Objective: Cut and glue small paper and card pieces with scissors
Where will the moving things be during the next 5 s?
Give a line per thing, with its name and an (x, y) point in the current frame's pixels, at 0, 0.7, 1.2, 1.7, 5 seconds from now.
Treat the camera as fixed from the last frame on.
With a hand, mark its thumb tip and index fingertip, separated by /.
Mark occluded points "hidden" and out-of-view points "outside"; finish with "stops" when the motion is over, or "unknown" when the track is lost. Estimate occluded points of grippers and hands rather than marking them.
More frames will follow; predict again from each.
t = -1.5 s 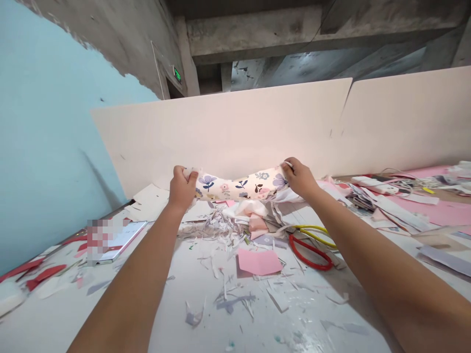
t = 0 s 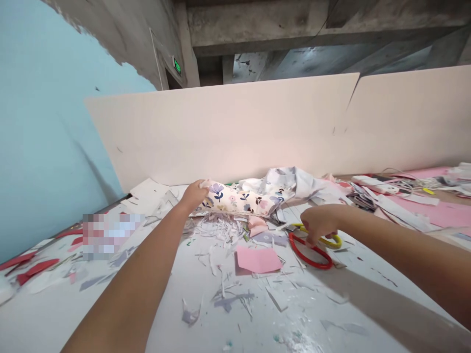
floral and lilac fabric bundle: (247, 199) (250, 197) (248, 199) (246, 197) (263, 187)
red and yellow scissors: (308, 242) (331, 229) (300, 182) hidden (299, 154)
left hand: (208, 190)/(209, 184) (211, 188)/(210, 184) (206, 192)/(208, 192) (199, 190)/(205, 188) (253, 183)/(252, 179)
right hand: (311, 248)/(312, 236) (333, 239)/(344, 232) (289, 191)/(290, 195) unknown

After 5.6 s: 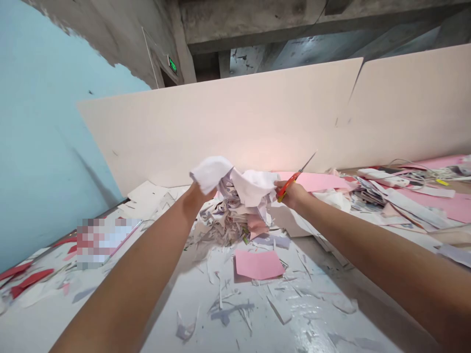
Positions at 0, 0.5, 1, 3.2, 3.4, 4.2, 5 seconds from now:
floral and lilac fabric bundle: (256, 184) (252, 181) (240, 162) (267, 211) (272, 211) (252, 204) (239, 199)
red and yellow scissors: (307, 139) (313, 130) (295, 131) (369, 244) (375, 247) (317, 213) (316, 220)

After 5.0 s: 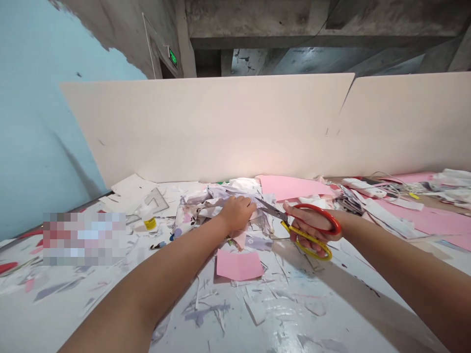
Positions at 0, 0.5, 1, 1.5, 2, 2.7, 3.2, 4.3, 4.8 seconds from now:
floral and lilac fabric bundle: (227, 199) (229, 200) (230, 198) (229, 199) (229, 199) (231, 199) (231, 199) (244, 211) (243, 210)
red and yellow scissors: (297, 225) (294, 227) (291, 228) (288, 229) (288, 227) (288, 225) (283, 225) (298, 222) (297, 222)
left hand: (248, 211)/(250, 211) (247, 215)/(249, 216) (244, 215)/(247, 214) (246, 215)/(248, 216) (247, 215)/(249, 216) (251, 217)/(252, 217) (248, 216)/(252, 217) (219, 210)/(227, 201) (217, 205)/(222, 198)

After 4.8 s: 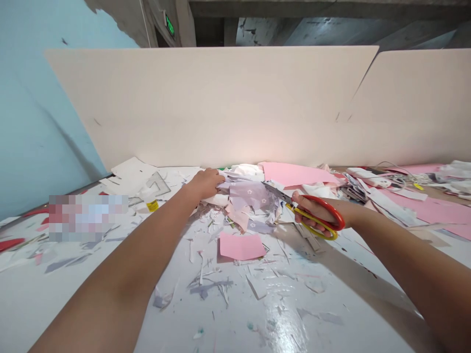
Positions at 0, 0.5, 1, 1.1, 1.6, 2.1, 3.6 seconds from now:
floral and lilac fabric bundle: (247, 195) (253, 187) (253, 187) (253, 187) (253, 187) (254, 197) (262, 145)
red and yellow scissors: (302, 208) (305, 211) (303, 211) (305, 211) (308, 211) (314, 208) (317, 192)
small pink card: (241, 246) (243, 248) (252, 199) (251, 199) (244, 206) (228, 227) (228, 227)
left hand: (220, 190)/(225, 183) (233, 260)/(238, 245) (247, 193)/(246, 195) (247, 194)/(246, 195) (241, 197)/(239, 197) (233, 199)/(249, 186) (261, 124)/(258, 121)
right hand: (293, 194)/(301, 223) (295, 196)/(302, 224) (296, 199)/(303, 225) (296, 199)/(304, 226) (299, 195)/(305, 226) (305, 186)/(311, 225) (317, 172)/(304, 205)

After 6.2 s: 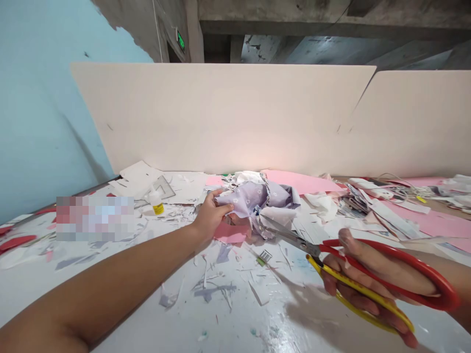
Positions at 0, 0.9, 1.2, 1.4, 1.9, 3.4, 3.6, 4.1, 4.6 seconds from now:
red and yellow scissors: hidden (286, 245) (286, 243) (286, 242) (287, 244) (281, 243) (276, 241) (272, 242) (269, 243)
left hand: (234, 205)/(223, 191) (236, 210)/(224, 194) (236, 211)/(225, 193) (235, 211)/(223, 194) (233, 211)/(221, 195) (230, 209)/(223, 207) (231, 210)/(224, 208) stops

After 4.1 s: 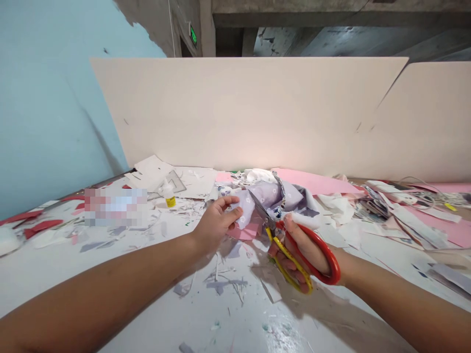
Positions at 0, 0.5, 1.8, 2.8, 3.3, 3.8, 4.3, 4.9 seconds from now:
floral and lilac fabric bundle: (277, 197) (279, 198) (286, 197) (286, 197) (292, 196) (300, 196) (307, 195) (307, 195)
red and yellow scissors: (286, 240) (283, 242) (287, 235) (279, 228) (291, 223) (304, 217) (319, 210) (319, 210)
small lilac fabric piece: hidden hidden (242, 215) (243, 220) (235, 203) (245, 208) (273, 235) (270, 251)
left hand: (244, 207)/(239, 201) (244, 210)/(238, 201) (248, 220)/(240, 210) (247, 223)/(242, 212) (243, 216)/(235, 193) (250, 220)/(240, 185) (252, 217)/(246, 196) (246, 236)/(247, 220)
right hand: (284, 214)/(272, 255) (282, 220)/(276, 257) (277, 210)/(277, 249) (268, 205)/(272, 237) unknown

